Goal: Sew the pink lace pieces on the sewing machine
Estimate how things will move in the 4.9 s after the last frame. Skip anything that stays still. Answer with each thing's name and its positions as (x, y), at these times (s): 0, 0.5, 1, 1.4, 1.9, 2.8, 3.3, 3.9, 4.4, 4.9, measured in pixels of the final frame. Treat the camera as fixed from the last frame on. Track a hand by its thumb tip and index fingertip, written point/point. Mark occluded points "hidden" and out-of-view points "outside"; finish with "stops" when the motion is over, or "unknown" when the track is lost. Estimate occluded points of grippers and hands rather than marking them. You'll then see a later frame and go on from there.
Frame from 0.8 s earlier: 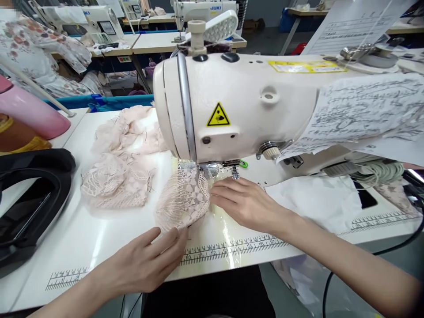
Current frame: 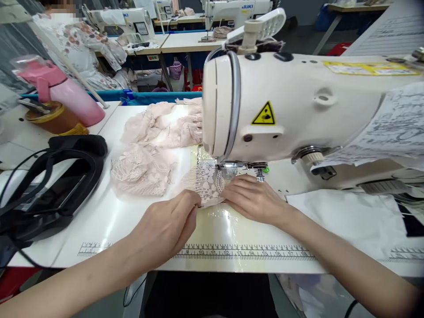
pink lace piece: (204, 184) (210, 181) (201, 178) (203, 176) (203, 175) (200, 174) (199, 172) (198, 171) (195, 171) (199, 169)
left hand: (192, 209)/(201, 208) (214, 193)/(217, 201) (210, 195)/(219, 191) (209, 197)/(216, 193) (210, 195)/(218, 191) (212, 193)/(216, 189) (212, 187)/(213, 183) (211, 187)/(217, 176) (215, 188)/(220, 176) (215, 190)/(224, 183)
right hand: (227, 200)/(223, 197) (227, 208)/(227, 194) (231, 194)/(222, 197) (228, 195)/(221, 198) (230, 193)/(226, 195) (227, 191)/(220, 194) (224, 188)/(216, 190) (231, 181)/(223, 184) (237, 180)/(227, 178) unknown

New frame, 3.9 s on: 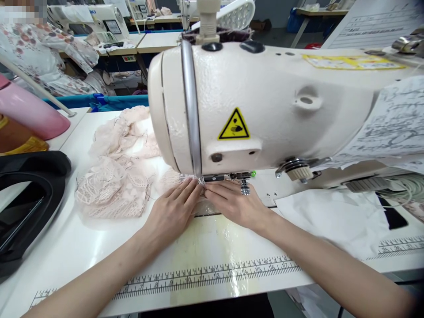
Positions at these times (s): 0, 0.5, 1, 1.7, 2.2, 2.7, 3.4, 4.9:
pink lace piece: (179, 183) (176, 183) (180, 181) (177, 180) (177, 177) (175, 176) (172, 177) (176, 177)
left hand: (195, 200)/(201, 186) (199, 200)/(204, 186) (199, 203)/(209, 193) (194, 202)/(200, 195) (191, 200)/(199, 190) (196, 202)/(201, 187) (202, 203)/(207, 186) (195, 201)/(203, 188)
right hand: (215, 192)/(207, 194) (222, 189)/(212, 187) unknown

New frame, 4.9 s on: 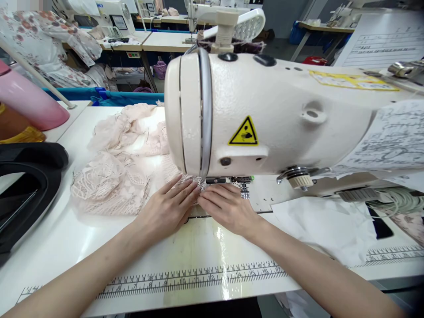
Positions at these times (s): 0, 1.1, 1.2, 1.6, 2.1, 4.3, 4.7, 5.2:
pink lace piece: (103, 180) (103, 180) (103, 180) (103, 180) (103, 180) (103, 180) (106, 190) (215, 240)
left hand: (194, 202)/(202, 189) (201, 201)/(204, 187) (202, 202)/(204, 187) (203, 203)/(206, 185) (198, 204)/(202, 193) (105, 178)/(104, 173) (87, 174)/(90, 177) (210, 279)/(219, 269)
right hand: (210, 196)/(202, 202) (216, 190)/(209, 193) (216, 188)/(210, 191) (216, 188)/(207, 186) (210, 198)/(205, 189) (217, 188)/(217, 179) (218, 185)/(219, 180) (226, 185)/(218, 183)

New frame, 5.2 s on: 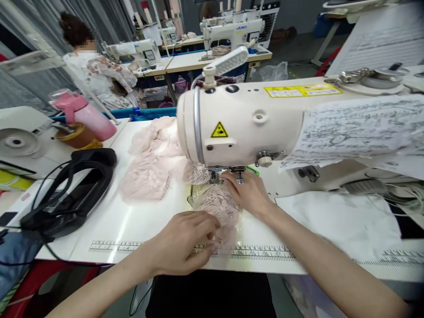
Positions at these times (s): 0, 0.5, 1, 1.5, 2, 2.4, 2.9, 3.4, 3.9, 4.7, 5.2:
pink lace piece: (217, 215) (212, 203) (206, 191) (204, 187) (204, 187) (203, 187) (196, 186) (200, 183) stops
left hand: (214, 243)/(221, 238) (207, 204)/(213, 193) (205, 196)/(215, 182) (205, 189)/(215, 180) (204, 188)/(215, 180) (205, 189)/(215, 179) (189, 209)/(193, 194) (195, 187)/(204, 188) (203, 191)/(202, 197) (205, 195)/(214, 182) (203, 195)/(214, 181)
right hand: (231, 177)/(225, 176) (230, 190)/(217, 194) (230, 184)/(221, 190) (230, 186)/(219, 187) (230, 188)/(218, 186) (226, 185)/(219, 187) (226, 191)/(213, 188) (215, 194)/(214, 197) (218, 192)/(212, 192) (218, 190)/(213, 197) (224, 186)/(216, 191)

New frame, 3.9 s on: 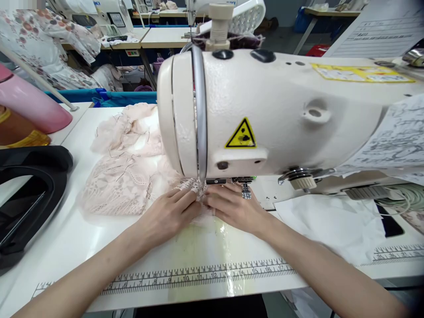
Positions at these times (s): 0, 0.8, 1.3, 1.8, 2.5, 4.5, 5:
left hand: (195, 204)/(194, 210) (196, 206)/(207, 189) (194, 205)/(206, 187) (198, 204)/(206, 189) (190, 205)/(207, 193) (196, 201)/(202, 196) (189, 199)/(197, 196)
right hand: (212, 201)/(205, 201) (212, 199)/(206, 207) (220, 195)/(210, 200) (220, 195)/(210, 194) (214, 198)/(204, 198) unknown

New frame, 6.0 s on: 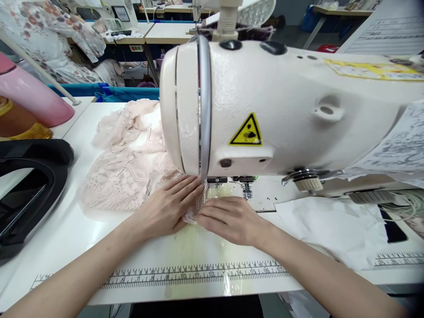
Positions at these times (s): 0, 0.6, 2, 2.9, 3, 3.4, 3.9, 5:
pink lace piece: (182, 193) (183, 192) (186, 186) (181, 180) (181, 180) (179, 178) (180, 177) (173, 170)
left hand: (192, 212)/(205, 187) (194, 208)/(205, 186) (198, 202)/(207, 189) (193, 193)/(199, 189) (194, 194)/(201, 187) (196, 195)/(205, 184) (199, 196)/(207, 185) (201, 195)/(201, 180)
right hand: (202, 215)/(202, 219) (202, 213)/(202, 218) (223, 192)/(213, 197) unknown

